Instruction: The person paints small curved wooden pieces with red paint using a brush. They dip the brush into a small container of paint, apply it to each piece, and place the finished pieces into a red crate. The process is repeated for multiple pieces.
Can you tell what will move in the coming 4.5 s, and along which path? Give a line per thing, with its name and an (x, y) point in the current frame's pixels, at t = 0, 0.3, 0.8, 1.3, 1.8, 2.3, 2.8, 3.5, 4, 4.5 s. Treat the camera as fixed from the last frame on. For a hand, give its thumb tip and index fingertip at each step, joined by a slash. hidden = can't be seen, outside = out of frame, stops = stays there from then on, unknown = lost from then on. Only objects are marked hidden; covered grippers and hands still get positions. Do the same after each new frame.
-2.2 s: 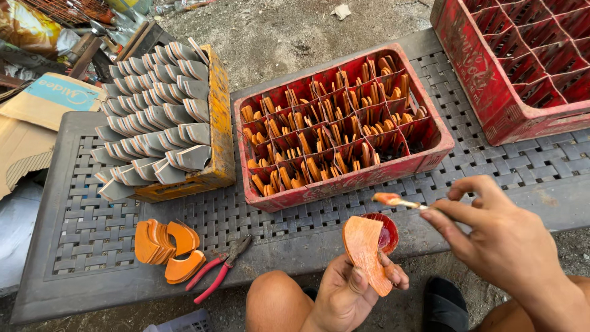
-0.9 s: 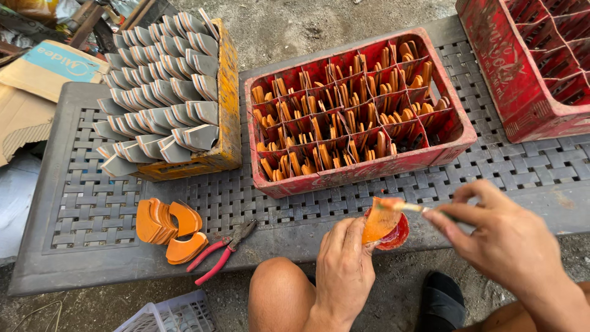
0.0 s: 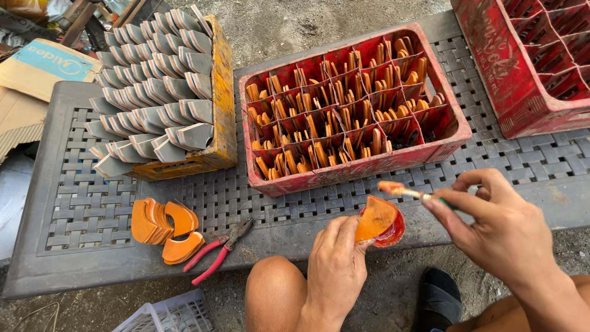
green and white toothbrush: (426, 196) (418, 204) (441, 179) (425, 231) (436, 226) (558, 85) (418, 117) (401, 119) (414, 89) (243, 203)
curved orange wooden piece: (374, 219) (363, 212) (371, 215) (340, 208) (338, 217) (436, 133) (418, 150) (419, 153) (421, 142) (421, 142)
left hand: (363, 243)/(356, 218) (355, 236)/(343, 213) (365, 239)/(351, 218) (333, 236)/(352, 211) (332, 238)/(345, 206) (393, 264)/(406, 242) (398, 267)/(405, 252) (401, 269)/(407, 259) (403, 283)/(409, 268) unknown
right hand: (426, 215)/(434, 202) (418, 221)/(430, 210) (439, 196)/(435, 183) (363, 252)/(365, 219) (368, 232)/(367, 209) (451, 119)/(450, 101) (419, 139)/(414, 131) (425, 128)/(425, 119) (416, 122)/(432, 98) (245, 216)/(244, 193)

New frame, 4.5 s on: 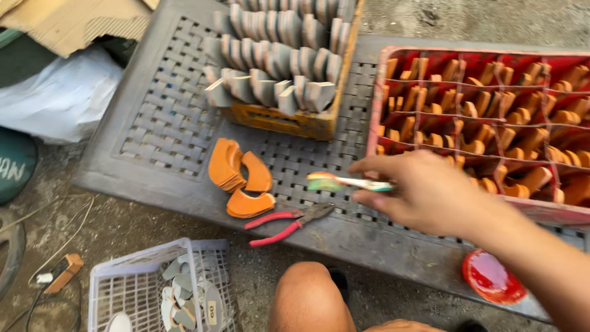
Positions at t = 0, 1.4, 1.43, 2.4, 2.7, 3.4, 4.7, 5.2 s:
green and white toothbrush: (355, 183) (269, 185) (273, 183) (542, 204) (540, 210) (587, 227) (505, 270) (559, 287)
curved orange wooden piece with pale face: (250, 204) (270, 198) (273, 197) (451, 233) (466, 225) (509, 255) (441, 212) (444, 214)
right hand: (358, 198)/(356, 171) (286, 208)/(282, 186) (288, 207)/(284, 187) (507, 219)/(483, 207) (503, 226)/(486, 197) (538, 247)/(519, 207) (524, 301)/(519, 285) (571, 320)/(577, 285)

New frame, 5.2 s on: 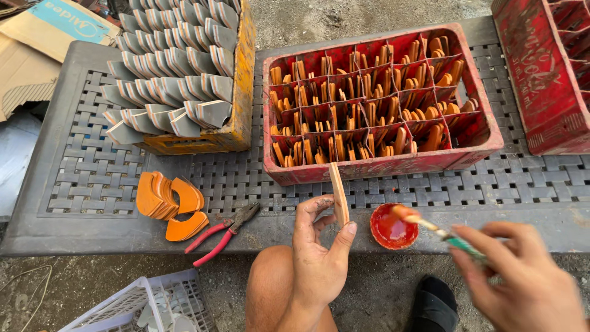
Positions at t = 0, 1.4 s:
curved orange wooden piece with pale face: (339, 196) (365, 215)
left hand: (353, 224)/(333, 202) (356, 235)/(354, 210)
right hand: (451, 257)/(453, 228) (463, 242)/(448, 227)

